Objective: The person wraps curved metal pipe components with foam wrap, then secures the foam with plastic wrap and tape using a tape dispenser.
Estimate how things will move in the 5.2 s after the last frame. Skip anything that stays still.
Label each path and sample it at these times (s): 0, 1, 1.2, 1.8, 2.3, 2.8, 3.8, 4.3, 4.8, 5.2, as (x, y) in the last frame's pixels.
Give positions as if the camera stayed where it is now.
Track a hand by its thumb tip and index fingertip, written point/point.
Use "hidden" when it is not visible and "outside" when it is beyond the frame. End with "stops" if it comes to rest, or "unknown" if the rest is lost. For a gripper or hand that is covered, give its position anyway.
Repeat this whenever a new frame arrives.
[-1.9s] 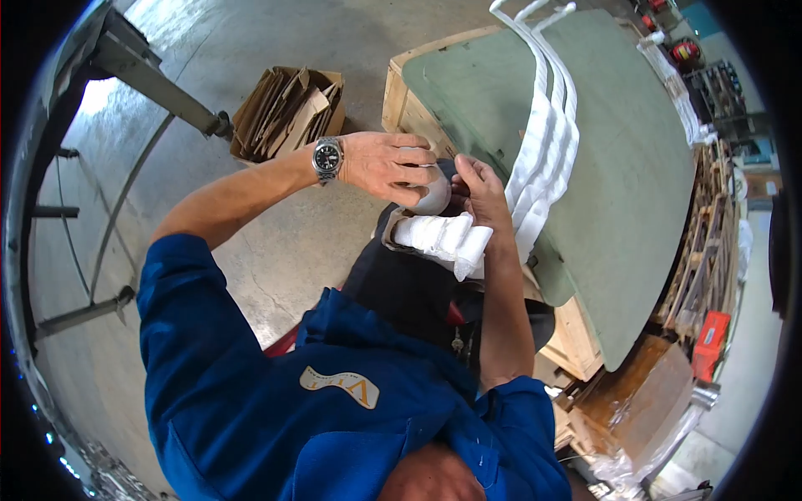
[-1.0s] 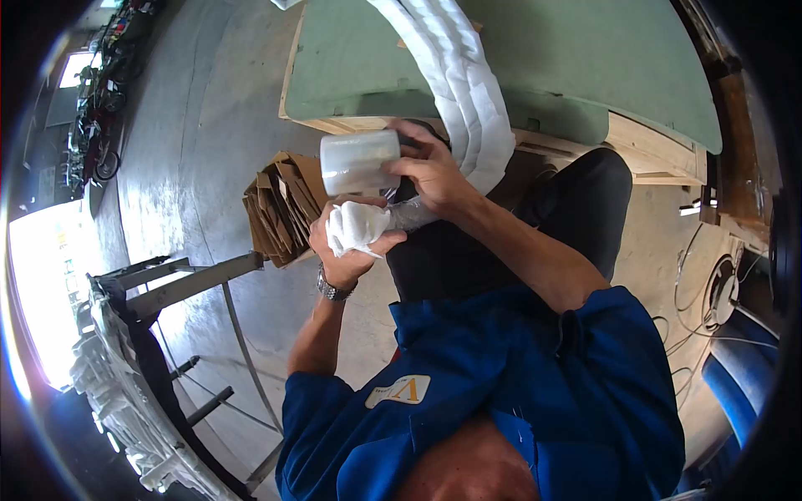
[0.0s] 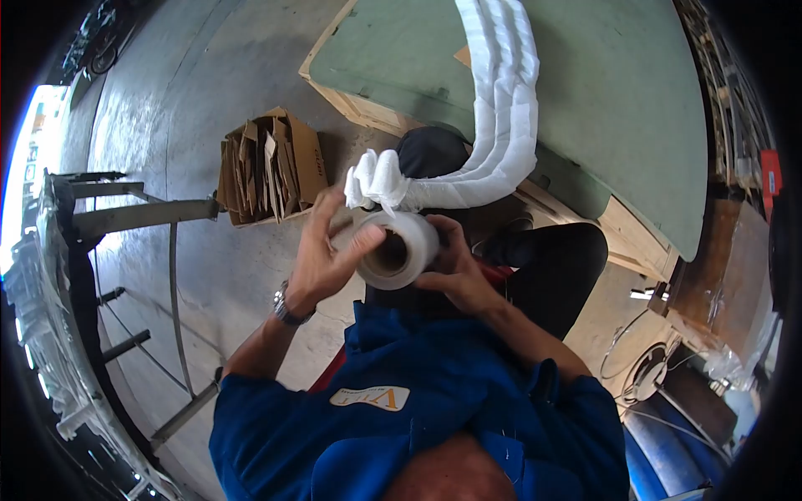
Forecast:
bundle of white foam-wrapped curved pipes: (505, 100) (460, 61) (465, 52) (478, 57) (481, 51) (485, 29) (485, 29) (504, 45) (509, 106) (508, 113)
roll of clear plastic wrap: (396, 248) (321, 173) (348, 136) (402, 110) (449, 210) (354, 252) (377, 129) (447, 182) (388, 248) (354, 241)
left hand: (376, 236)/(359, 196) (304, 158)/(312, 144) (334, 122)/(338, 108) (388, 217)/(339, 151) (401, 201)/(390, 170) (311, 222)/(349, 235) (341, 146)/(360, 121) (388, 209)/(369, 174) (373, 222)/(370, 174) (315, 223)/(328, 212)
right hand: (422, 277)/(427, 218) (385, 206)/(372, 167) (387, 120)/(388, 123) (434, 100)/(404, 101) (485, 171)/(447, 164) (384, 265)/(387, 240) (403, 103)/(380, 107) (494, 148)/(453, 145) (408, 271)/(404, 216) (364, 271)/(378, 231)

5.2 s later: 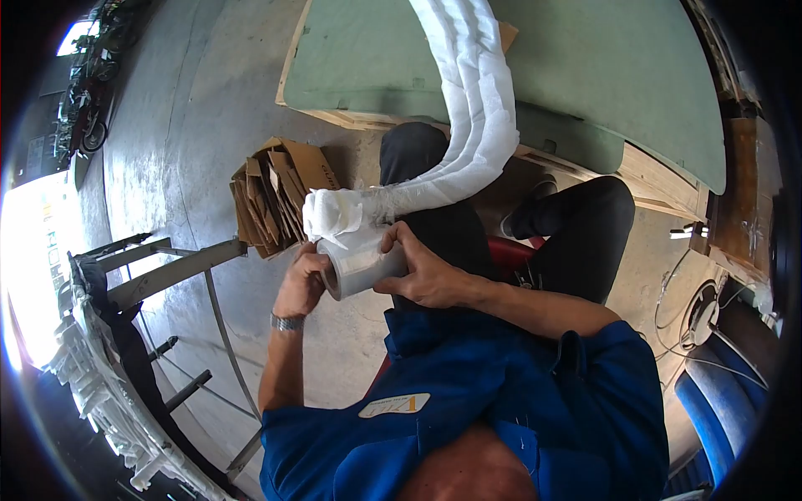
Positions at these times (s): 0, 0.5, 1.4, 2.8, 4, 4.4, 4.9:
bundle of white foam-wrapped curved pipes: (480, 88) (481, 83) (485, 82) (599, 43) outside outside outside
roll of clear plastic wrap: (362, 261) (306, 224) (365, 142) (469, 195) (678, 119) stops
left hand: (321, 253)/(334, 235) (297, 220)/(316, 200) (383, 221)/(317, 177) (525, 120)/(505, 116) (626, 142)/(601, 119) (635, 163)/(606, 108) outside
right hand: (375, 290)/(381, 247) (386, 183)/(390, 178) (402, 138)/(394, 116) (494, 186)/(484, 153) (681, 114)/(696, 93) (614, 117)/(629, 98) (677, 82)/(686, 84)

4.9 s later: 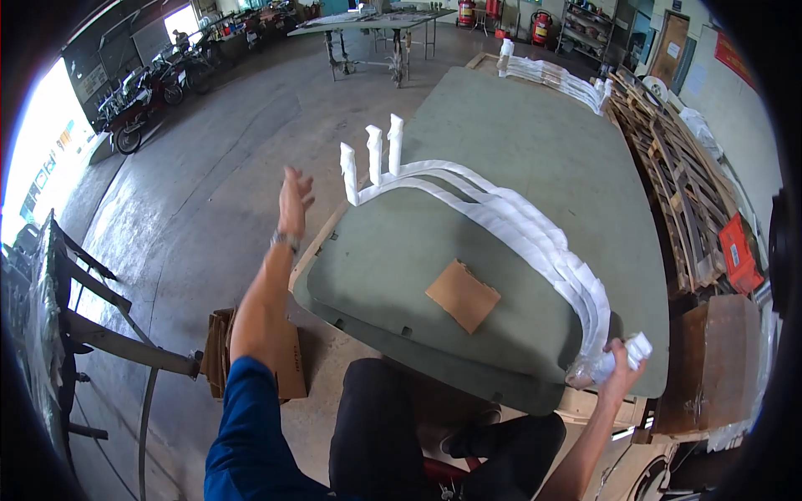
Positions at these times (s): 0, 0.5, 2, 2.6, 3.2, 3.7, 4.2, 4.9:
bundle of white foam-wrapped curved pipes: (526, 232) (515, 218) (482, 223) (448, 227) (462, 229) (466, 226) (458, 228) (484, 223)
left hand: (293, 171)/(304, 172) (348, 125)/(381, 144) (346, 297)/(329, 287) (351, 296)/(314, 268) (368, 323)/(344, 277) (365, 312)/(351, 287) (367, 329)/(353, 306) (370, 336)/(346, 312)
right hand: (618, 342)/(627, 338) (618, 342)/(618, 344) (325, 250)/(331, 254) (313, 331)/(336, 276) (321, 317)/(348, 277) (330, 327)/(348, 293) (339, 347)/(348, 274) (357, 291)/(353, 276)

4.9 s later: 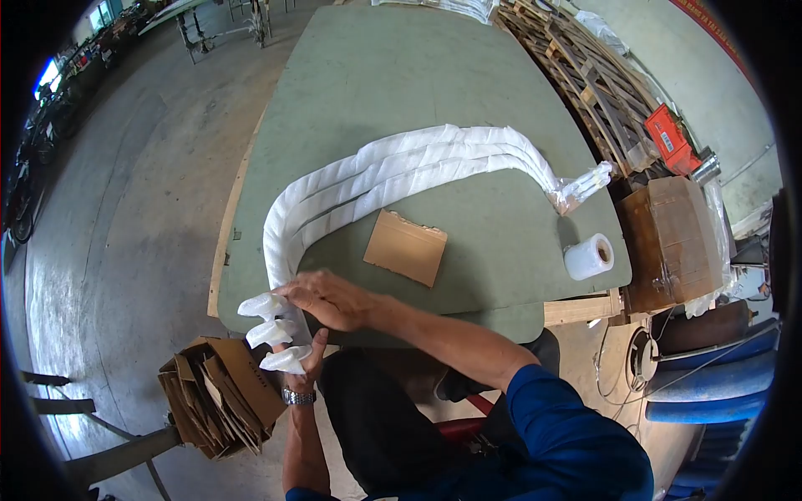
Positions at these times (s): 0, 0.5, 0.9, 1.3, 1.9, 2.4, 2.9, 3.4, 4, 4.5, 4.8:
bundle of white foam-wrapped curved pipes: (414, 160) (394, 169) (383, 176) (388, 172) (409, 176) (416, 174) stops
small brown cardboard piece: (405, 248) (405, 248) (405, 248) (405, 248) (415, 270) (425, 270) stops
left hand: (323, 334)/(285, 318) (326, 340)/(269, 309) (315, 326)/(292, 303) (309, 324)/(285, 301) (342, 348)/(309, 327) (312, 464)/(219, 393) outside (503, 451)/(512, 433) (509, 470)/(549, 438) (523, 474)/(545, 446) (541, 468)/(549, 442)
right hand: (289, 300)/(276, 281) (411, 202)/(390, 137) (405, 198)/(390, 143) (402, 200)/(398, 144) (434, 292)/(456, 255) (628, 360)/(633, 332) (609, 475)/(620, 439) (558, 448)/(558, 437) (550, 484)/(544, 481) (528, 478)/(518, 476) (539, 471)/(528, 469)

